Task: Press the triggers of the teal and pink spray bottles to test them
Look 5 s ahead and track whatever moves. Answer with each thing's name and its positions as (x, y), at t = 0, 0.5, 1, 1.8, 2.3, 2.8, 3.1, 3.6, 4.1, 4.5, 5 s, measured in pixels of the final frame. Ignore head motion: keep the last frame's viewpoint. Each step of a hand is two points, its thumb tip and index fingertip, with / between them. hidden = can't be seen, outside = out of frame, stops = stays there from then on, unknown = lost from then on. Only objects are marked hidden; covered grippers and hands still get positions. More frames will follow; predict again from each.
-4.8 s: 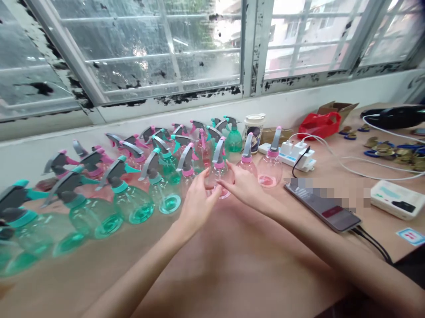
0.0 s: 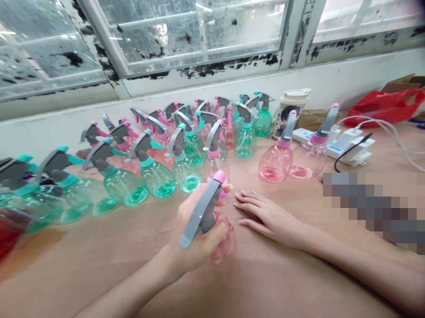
pink spray bottle: (214, 223) (215, 225) (214, 223) (215, 222) (213, 223) (213, 219) (213, 220) (213, 222) (214, 220) (213, 221) (220, 214)
left hand: (222, 216)/(232, 186) (221, 217)/(235, 192) (221, 213)/(230, 190) (222, 215)/(233, 196) (220, 215)/(227, 205) (221, 208)/(231, 189) (221, 210)/(229, 186) (220, 211)/(227, 207) (223, 209)/(230, 200) (221, 206)/(224, 202) (234, 213)/(227, 176)
right hand: (241, 224)/(234, 207) (242, 223)/(233, 207) (242, 223)/(234, 207) (242, 223)/(234, 207) (242, 223)/(232, 207) (242, 223)/(233, 207) (242, 223)/(233, 207) (242, 223)/(234, 207) (244, 233)/(234, 207) (227, 266)/(223, 208) (213, 252)/(218, 206)

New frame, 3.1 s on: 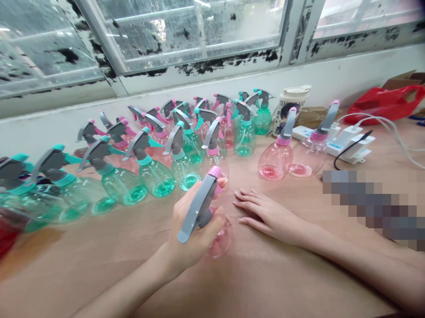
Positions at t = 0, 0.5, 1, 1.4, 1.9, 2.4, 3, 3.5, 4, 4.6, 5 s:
pink spray bottle: (212, 218) (212, 221) (213, 219) (212, 220) (219, 213) (251, 164) (245, 155) stops
pink spray bottle: (278, 150) (278, 150) (278, 150) (278, 150) (278, 150) (278, 150) (278, 150) (278, 149) (287, 171) (223, 223) (205, 231)
left hand: (220, 208)/(228, 185) (219, 210)/(226, 205) (222, 208)/(229, 198) (220, 204)/(222, 200) (233, 211)/(226, 175) (216, 223)/(219, 210) (215, 221)/(218, 208) (215, 220)/(219, 206) (222, 219)/(225, 205) (249, 207)/(238, 178) (210, 215)/(217, 204)
right hand: (241, 222)/(232, 205) (242, 221)/(233, 205) (243, 231)/(233, 206) (227, 264)/(222, 206) (212, 251)/(217, 205) (247, 181)/(255, 157) (246, 169)/(254, 144) (276, 150)/(285, 134) (282, 178)/(288, 161) (208, 254)/(221, 208) (236, 235)/(230, 201)

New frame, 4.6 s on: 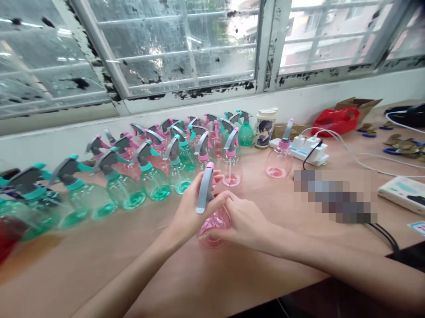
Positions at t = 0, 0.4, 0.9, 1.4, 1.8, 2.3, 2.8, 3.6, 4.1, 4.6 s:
pink spray bottle: (211, 211) (197, 215) (202, 205) stops
left hand: (228, 192)/(221, 174) (200, 202)/(205, 194) (205, 192)/(211, 186) (207, 190)/(204, 193) (209, 189)/(210, 187) (211, 188)/(213, 182) (209, 188)/(206, 191) (209, 189)/(209, 185) (209, 189)/(204, 191) (210, 188)/(202, 197)
right hand: (200, 236)/(211, 203) (223, 226)/(219, 200) (230, 214)/(224, 201) stops

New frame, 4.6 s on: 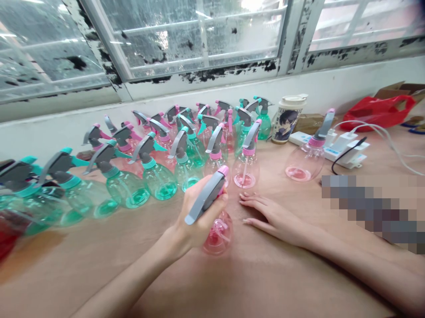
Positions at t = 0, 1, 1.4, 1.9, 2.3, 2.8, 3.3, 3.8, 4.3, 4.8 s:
pink spray bottle: (215, 216) (216, 213) (214, 217) (214, 214) (215, 214) (214, 214) (216, 215) (216, 216) (220, 217) (283, 197)
left hand: (227, 198)/(217, 208) (224, 196)/(221, 200) (226, 200)/(221, 206) (225, 196)/(223, 200) (223, 197)/(224, 195) (225, 196)/(220, 203) (227, 197)/(217, 210) (226, 196)/(226, 196) (240, 195)/(234, 185) (240, 236)/(235, 203)
right hand: (246, 223)/(239, 204) (247, 223)/(239, 205) (246, 223)/(239, 205) (246, 223)/(239, 204) (247, 223)/(239, 204) (247, 223)/(239, 204) (246, 223)/(239, 205) (244, 234)/(239, 206) (208, 256)/(214, 196) (275, 219)/(279, 187)

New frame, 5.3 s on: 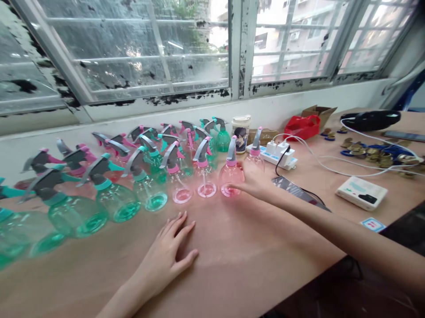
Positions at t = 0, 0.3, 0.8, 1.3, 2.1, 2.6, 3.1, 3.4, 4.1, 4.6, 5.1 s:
pink spray bottle: (255, 159) (255, 159) (255, 159) (254, 163) (136, 270) (110, 272) (128, 254) (132, 251) (129, 251) (132, 246) (133, 244)
left hand: (192, 250)/(195, 223) (190, 252)/(195, 223) (188, 253)/(193, 222) (185, 249)/(191, 221) (148, 250)/(147, 216) (116, 253)/(129, 228) (134, 233)/(144, 228) (137, 232)/(149, 218) (135, 233)/(144, 228) (138, 228)/(149, 211) (142, 226)/(149, 219)
right hand: (228, 184)/(231, 165) (224, 179)/(229, 161) (258, 157)/(263, 154) (249, 159)/(253, 157) (113, 313)/(132, 261) (186, 267)/(183, 231) unknown

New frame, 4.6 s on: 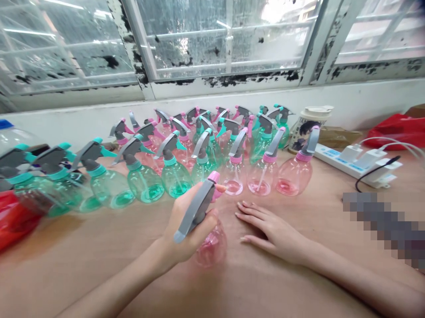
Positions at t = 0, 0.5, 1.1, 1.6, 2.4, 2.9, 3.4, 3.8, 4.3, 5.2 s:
pink spray bottle: (207, 225) (207, 223) (206, 225) (205, 219) (205, 218) (204, 219) (204, 217) (205, 216) (204, 219) (207, 217)
left hand: (215, 209)/(224, 194) (218, 208)/(222, 202) (217, 209)/(222, 203) (217, 205)/(223, 184) (217, 203)/(224, 187) (217, 201)/(220, 196) (218, 201)/(223, 179) (218, 201)/(222, 183) (216, 204)/(218, 200) (220, 200)/(224, 187)

